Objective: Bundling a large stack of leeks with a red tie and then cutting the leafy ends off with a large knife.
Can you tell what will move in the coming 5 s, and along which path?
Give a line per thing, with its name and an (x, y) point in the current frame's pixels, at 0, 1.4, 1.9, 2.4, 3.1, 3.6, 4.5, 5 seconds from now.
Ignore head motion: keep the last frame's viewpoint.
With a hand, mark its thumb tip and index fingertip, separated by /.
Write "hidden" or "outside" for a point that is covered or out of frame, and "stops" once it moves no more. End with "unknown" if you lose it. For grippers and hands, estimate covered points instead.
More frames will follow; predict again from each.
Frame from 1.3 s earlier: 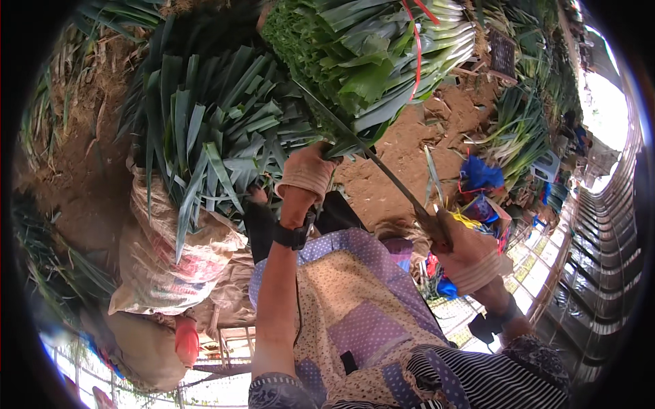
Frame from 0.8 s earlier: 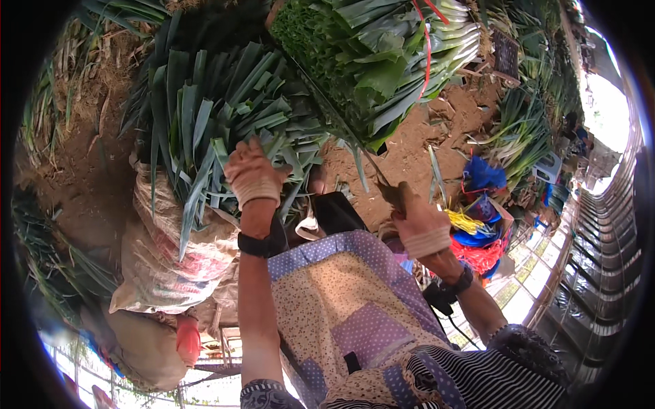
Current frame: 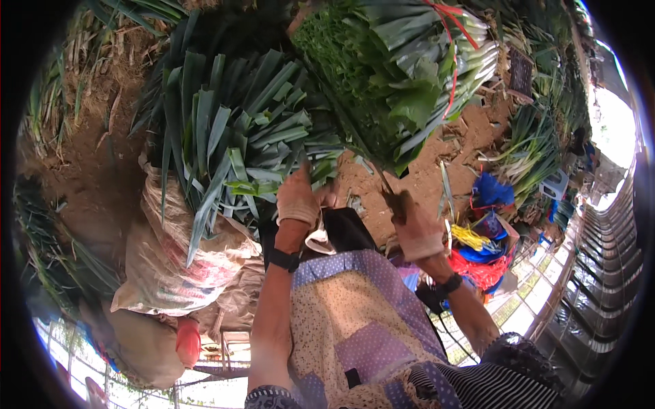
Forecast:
large long-bladed knife: (368, 155) (354, 155) (358, 162) (366, 171) (404, 176) (409, 175) (406, 177) (400, 181)
left hand: (330, 188)/(317, 173) (267, 187)/(263, 179) (329, 139)/(321, 129) (307, 145)/(302, 148) (319, 114)/(318, 106) (327, 98)/(327, 90) (333, 108)/(331, 98) (317, 110)/(320, 104)
right hand: (398, 216)/(406, 195) (383, 212)/(390, 192) (381, 207)/(388, 190) (387, 211)/(394, 200) (422, 265)/(432, 249) (416, 270)/(430, 256) (411, 274)/(426, 258) (403, 282)/(422, 264)

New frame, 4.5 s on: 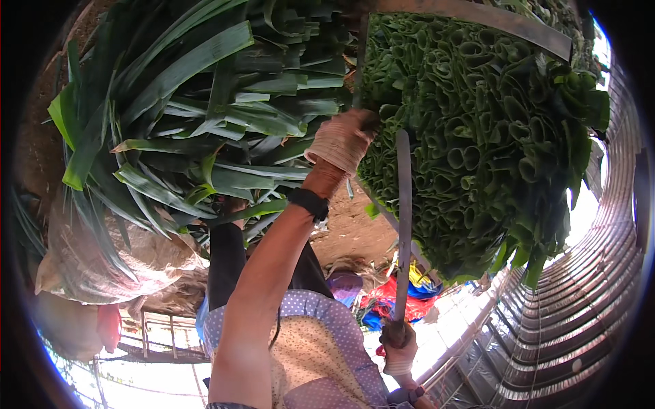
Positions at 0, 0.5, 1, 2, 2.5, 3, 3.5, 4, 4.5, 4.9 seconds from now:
large long-bladed knife: (404, 231) (398, 234) (398, 234) (367, 238) (387, 244) (384, 244) (372, 244) (364, 241) (357, 238) (358, 235)
small yellowed leek leaf strip: hidden hidden hidden (371, 136) (365, 151) (365, 147) stops
left hand: (371, 132)/(371, 116) (352, 126)/(356, 119) (365, 132)/(367, 116) (361, 137)/(355, 129) (344, 154)/(339, 152) (363, 158)/(359, 136) (367, 155)/(364, 147) (366, 152)/(364, 147) (365, 150)/(358, 147) (364, 149)/(358, 142)
right hand: (382, 334)/(398, 320) (375, 343)/(394, 326) (374, 344)/(394, 326) (366, 334)/(384, 323) (371, 344)/(385, 335) (365, 344)/(381, 337) (353, 347)/(372, 331) (363, 344)/(348, 335) (336, 340)/(347, 333) (328, 322)/(348, 313)

